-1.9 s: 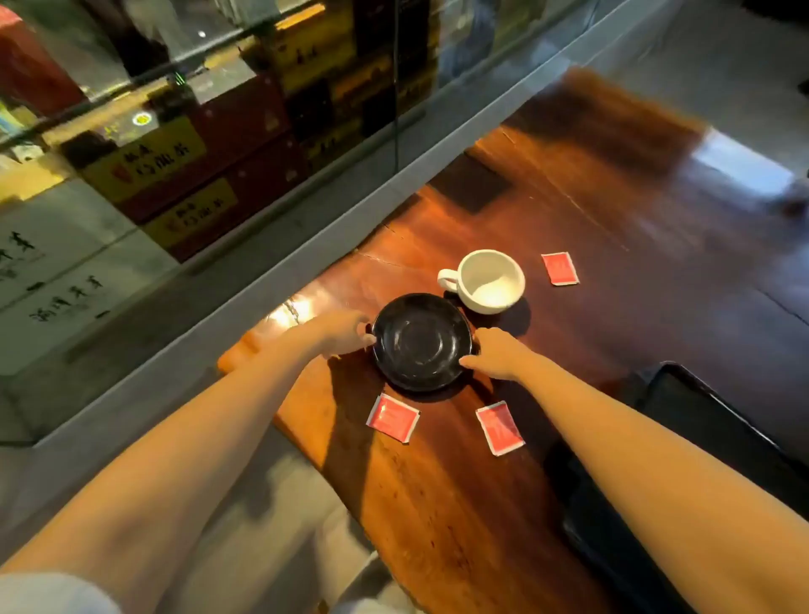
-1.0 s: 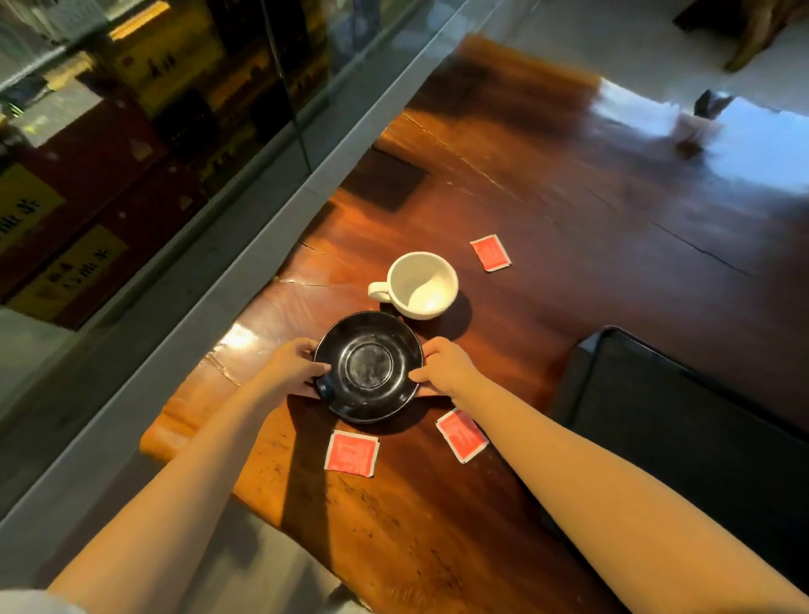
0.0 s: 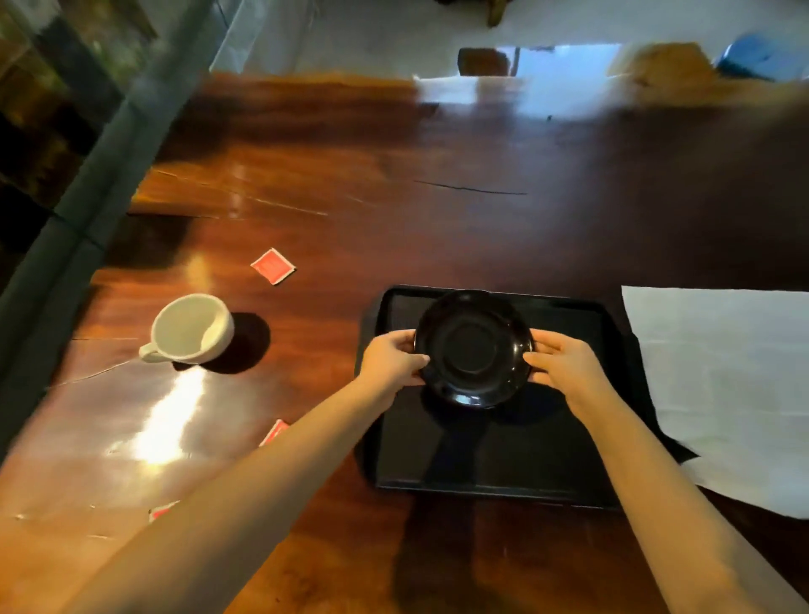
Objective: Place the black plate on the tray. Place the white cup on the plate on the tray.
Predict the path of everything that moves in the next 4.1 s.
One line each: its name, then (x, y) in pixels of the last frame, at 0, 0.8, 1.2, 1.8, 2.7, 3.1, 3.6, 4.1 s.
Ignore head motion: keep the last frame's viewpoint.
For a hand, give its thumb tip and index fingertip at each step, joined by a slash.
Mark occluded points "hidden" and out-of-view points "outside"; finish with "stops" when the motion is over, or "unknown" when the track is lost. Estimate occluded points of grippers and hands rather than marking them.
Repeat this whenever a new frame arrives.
black plate: (473, 348) (557, 345) (556, 350) (557, 357) stops
white cup: (192, 329) (192, 329) (192, 329) (192, 329) (192, 329) (193, 328) (210, 327) (343, 291)
left hand: (427, 361)/(429, 338) (514, 356)/(516, 328) (518, 358)/(515, 331) (438, 339)/(433, 323) (135, 408)/(140, 386) (156, 364)/(162, 343) (175, 357)/(183, 337) (309, 316)/(313, 300)
right hand: (528, 360)/(524, 331) (610, 352)/(596, 345) (609, 348)/(605, 339) (524, 335)/(526, 305) (259, 368)/(265, 335) (223, 358)/(234, 315) (229, 353)/(238, 313) (342, 338)/(365, 268)

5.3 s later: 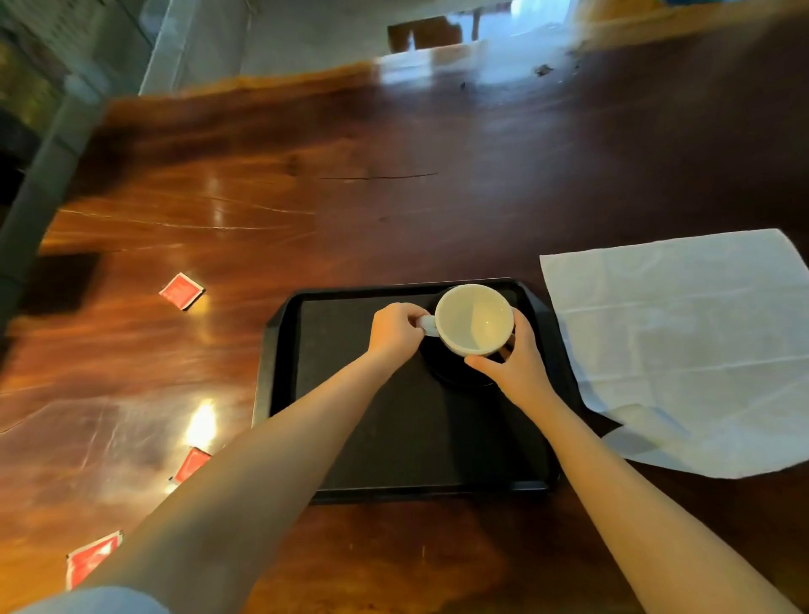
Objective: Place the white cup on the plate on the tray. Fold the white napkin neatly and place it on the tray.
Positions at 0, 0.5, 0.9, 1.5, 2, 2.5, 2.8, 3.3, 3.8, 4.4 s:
white cloth napkin: (689, 348) (689, 348) (689, 348) (689, 348) (673, 338) (693, 367) (722, 395) (715, 383) stops
left hand: (415, 327)/(430, 319) (421, 333)/(434, 318) (417, 319)/(436, 297) (587, 423)/(602, 405) (640, 456)/(669, 438) (707, 510)/(701, 505) (723, 565)/(693, 534) (689, 465)/(681, 418) (705, 398)/(680, 357) (682, 368)/(660, 328)
right hand: (464, 356)/(498, 302) (469, 362)/(502, 304) (510, 366)/(537, 329) (677, 468)/(673, 445) (737, 456)/(698, 419) outside outside (771, 470)/(777, 428) (784, 405)/(782, 374) outside

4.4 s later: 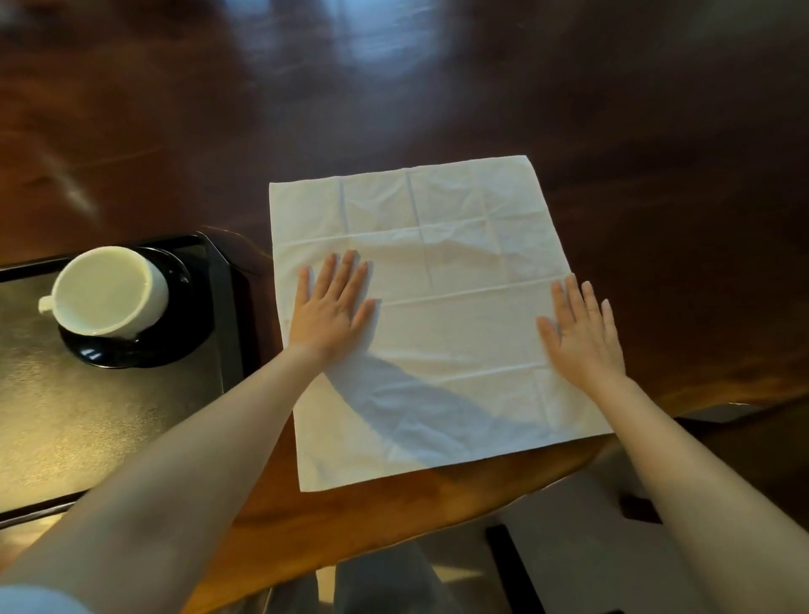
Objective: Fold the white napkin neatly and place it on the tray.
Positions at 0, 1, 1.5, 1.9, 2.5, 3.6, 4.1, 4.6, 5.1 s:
white cloth napkin: (431, 304) (432, 296) (425, 277) (422, 248) (419, 257) (431, 262) (435, 263) (428, 257) (426, 259)
left hand: (371, 301)/(362, 262) (297, 403)/(313, 390) (263, 292)/(275, 281) (256, 188)/(264, 197) (259, 199)/(258, 192) (288, 196)/(284, 200) (290, 210)/(285, 207) (288, 215)/(282, 205) (278, 222)/(283, 206)
right hand: (543, 317)/(562, 282) (565, 405)/(557, 399) (605, 261)/(600, 262) (551, 156)/(554, 184) (532, 168)/(548, 157) (398, 221)/(400, 189) (267, 346)/(279, 321) (293, 319)/(287, 340) (281, 319)/(278, 322)

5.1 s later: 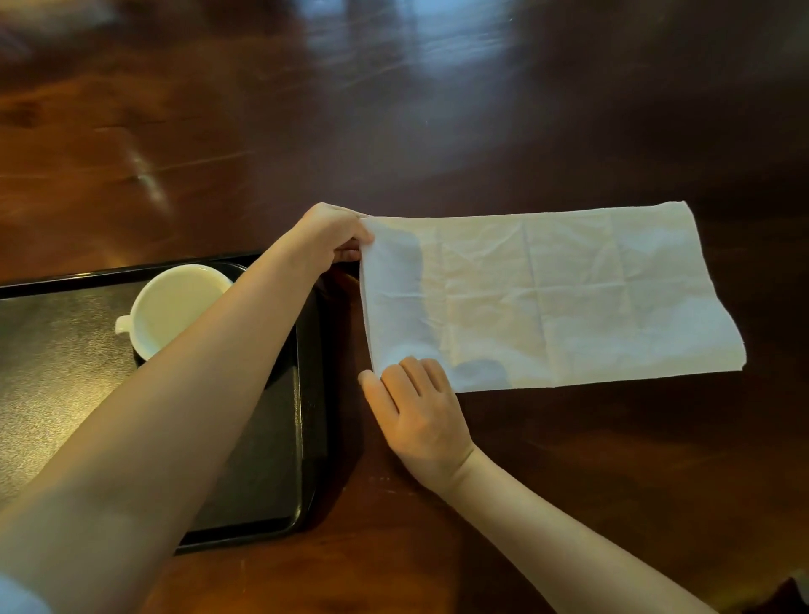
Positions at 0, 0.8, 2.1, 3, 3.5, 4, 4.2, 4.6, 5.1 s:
white cloth napkin: (541, 300) (514, 314) (514, 314) (526, 292) (514, 277) (515, 280) stops
left hand: (370, 243)/(375, 224) (410, 315)/(375, 280) (432, 327)/(407, 263) (376, 299)/(389, 300) (359, 233)/(357, 248) (366, 247)/(354, 227) (470, 259)/(464, 226) (431, 264)/(411, 221) (431, 329)/(436, 269)
right hand: (377, 368)/(374, 371) (518, 316)/(530, 271) (634, 292)/(670, 247) (736, 327)/(733, 322) (698, 220)/(692, 233) (680, 235)/(703, 219) (485, 255)/(479, 217) (605, 273)/(615, 233) (661, 343)/(649, 274)

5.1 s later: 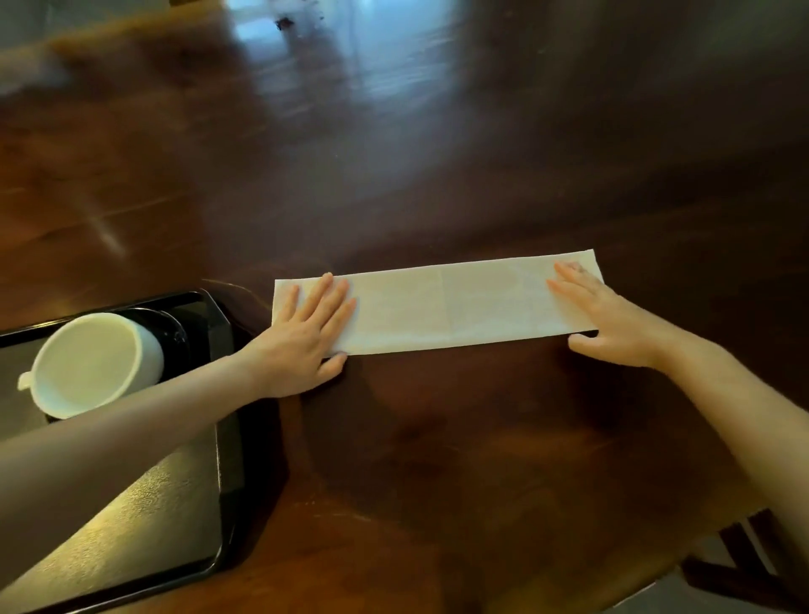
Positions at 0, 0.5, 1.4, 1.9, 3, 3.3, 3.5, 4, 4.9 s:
white cloth napkin: (445, 305) (464, 306) (454, 330) (450, 330) (440, 355) (438, 350) (440, 350) (441, 349) (440, 342)
left hand: (347, 349)/(350, 291) (307, 293)/(318, 296) (307, 295)/(298, 263) (415, 301)/(408, 267) (436, 384)/(398, 335) (429, 376)/(378, 328) (430, 375)/(380, 324) (422, 369)/(416, 331) (424, 306)/(419, 267)
right hand: (565, 338)/(548, 275) (610, 359)/(599, 321) (621, 326)/(643, 299) (480, 312)/(499, 285) (476, 318)/(480, 295) (466, 317)/(463, 319) (474, 316)/(470, 318) (490, 297)/(476, 281) (435, 334)/(445, 290)

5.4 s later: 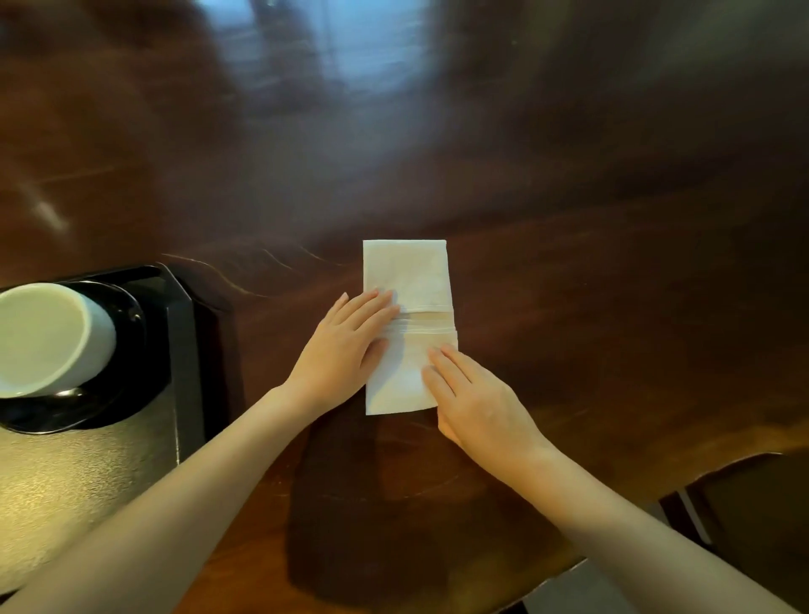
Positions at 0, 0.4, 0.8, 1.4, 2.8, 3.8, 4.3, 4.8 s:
white cloth napkin: (410, 324) (408, 323) (407, 303) (413, 278) (419, 290) (400, 309) (384, 301) (395, 336)
left hand: (383, 335)/(396, 302) (383, 333)/(386, 329) (371, 312)/(389, 315) (381, 257)/(378, 266) (409, 264)/(412, 236) (397, 320)/(398, 291) (387, 343)/(378, 285) (356, 303)/(367, 295)
right hand: (440, 410)/(432, 372) (441, 409)/(439, 383) (453, 344)/(442, 335) (445, 267)/(445, 268) (416, 292)/(442, 243) (436, 332)/(451, 294) (447, 319)/(448, 302) (427, 324)/(425, 321)

